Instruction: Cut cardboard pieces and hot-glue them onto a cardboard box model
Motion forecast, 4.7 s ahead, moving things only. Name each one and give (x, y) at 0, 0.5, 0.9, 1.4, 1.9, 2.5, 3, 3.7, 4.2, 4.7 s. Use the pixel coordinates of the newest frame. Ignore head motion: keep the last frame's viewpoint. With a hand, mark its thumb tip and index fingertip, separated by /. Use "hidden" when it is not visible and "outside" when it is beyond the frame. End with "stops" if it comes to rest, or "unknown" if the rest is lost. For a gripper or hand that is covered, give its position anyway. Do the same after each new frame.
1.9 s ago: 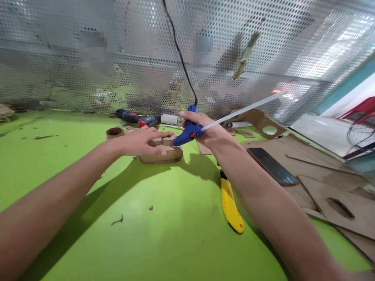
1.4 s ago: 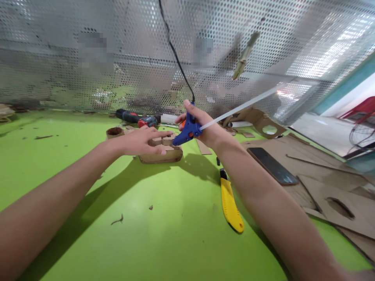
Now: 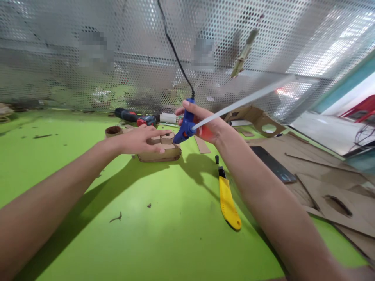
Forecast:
blue hot glue gun with glue stick: (186, 126) (183, 125) (187, 124) (186, 122) (185, 124) (179, 125) (174, 125) (175, 127) (173, 128) (177, 124)
right hand: (177, 98)/(179, 114) (178, 102)/(180, 115) (178, 103)/(180, 116) (181, 100)/(182, 109) (179, 104)/(178, 119) (175, 99)/(185, 118) (180, 89)/(179, 120) (174, 98)/(188, 121) (173, 98)/(187, 120) (177, 97)/(190, 119)

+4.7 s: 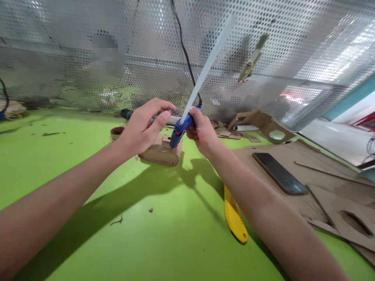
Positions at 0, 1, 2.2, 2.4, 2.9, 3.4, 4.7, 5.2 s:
left hand: (172, 113)/(178, 113) (186, 125)/(183, 125) (187, 130)/(184, 127) (188, 131)/(182, 127) (167, 122)/(168, 126) (165, 135)/(165, 142) (167, 136)/(171, 138) (170, 141)/(171, 139)
right hand: (184, 100)/(196, 123) (184, 98)/(193, 123) (180, 110)/(194, 125) (180, 108)/(192, 125) (182, 103)/(197, 123) (183, 102)/(195, 123) (182, 107)/(195, 124) (186, 104)/(199, 124)

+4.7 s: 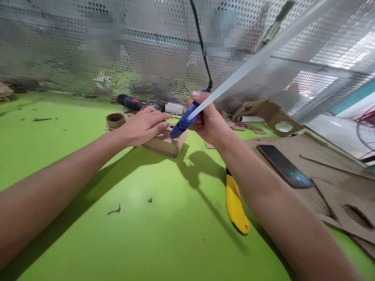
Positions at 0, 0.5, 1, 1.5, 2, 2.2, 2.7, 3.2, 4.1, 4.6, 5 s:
blue hot glue gun with glue stick: (187, 119) (192, 117) (196, 117) (198, 116) (200, 114) (200, 114) (199, 115) (198, 113) stops
left hand: (168, 124)/(173, 126) (171, 129)/(172, 128) (171, 128)/(171, 128) (171, 130)/(173, 127) (172, 132)/(172, 127) (172, 132)/(172, 127) (172, 132)/(172, 127) (171, 132)/(172, 127) (170, 130)/(171, 126) stops
right hand: (186, 90)/(200, 110) (191, 85)/(205, 111) (194, 80)/(205, 106) (198, 81)/(210, 109) (204, 79)/(213, 107) (203, 84)/(213, 108) (206, 84)/(214, 110) (206, 83)/(214, 109) (205, 81)/(213, 109) (204, 79)/(213, 109) (206, 83)/(214, 109)

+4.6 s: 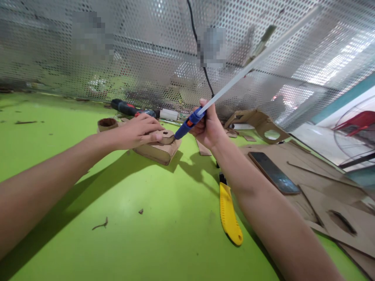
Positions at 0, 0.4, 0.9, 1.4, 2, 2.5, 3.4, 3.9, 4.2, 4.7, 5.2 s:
blue hot glue gun with glue stick: (191, 122) (192, 119) (190, 119) (189, 116) (196, 109) (200, 105) (199, 105) (194, 108) (193, 109) (189, 111) (188, 111)
left hand: (163, 135)/(165, 133) (163, 135)/(166, 133) (164, 140)/(166, 133) (164, 141)/(166, 132) (168, 129)/(163, 130) (172, 153)/(172, 151) (164, 143)/(163, 151) (171, 153)/(159, 160) (183, 186)/(170, 179) (173, 177)/(164, 177) (146, 150)/(150, 132)
right hand: (197, 89)/(206, 117) (199, 92)/(207, 118) (198, 93)/(204, 117) (196, 90)/(206, 115) (202, 82)/(212, 107) (208, 77)/(216, 101) (210, 73)/(216, 102) (203, 82)/(211, 106) (200, 84)/(208, 107) (196, 86)/(206, 107) (192, 85)/(205, 108)

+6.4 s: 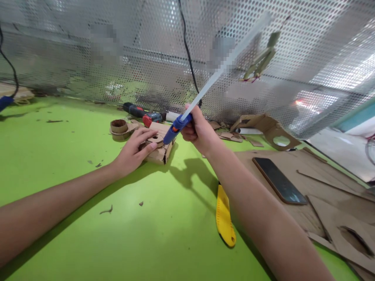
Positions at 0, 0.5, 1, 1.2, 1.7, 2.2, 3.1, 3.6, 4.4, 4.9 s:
blue hot glue gun with glue stick: (179, 126) (177, 128) (181, 133) (183, 135) (186, 136) (187, 136) (183, 135) (184, 135) (188, 133) (187, 133)

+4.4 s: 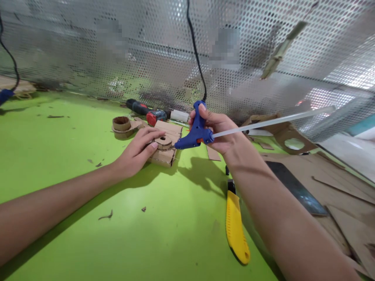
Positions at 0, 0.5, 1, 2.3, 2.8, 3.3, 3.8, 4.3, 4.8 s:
blue hot glue gun with glue stick: (196, 133) (196, 133) (197, 132) (188, 133) (183, 137) (187, 137) (188, 137) (190, 136) (192, 135)
right hand: (193, 98)/(195, 110) (191, 100)/(194, 111) (194, 95)/(196, 111) (182, 94)/(185, 112) (170, 102)/(179, 117) (177, 103)/(182, 115) (179, 103)/(181, 118) (180, 102)/(185, 117) (181, 103)/(187, 116)

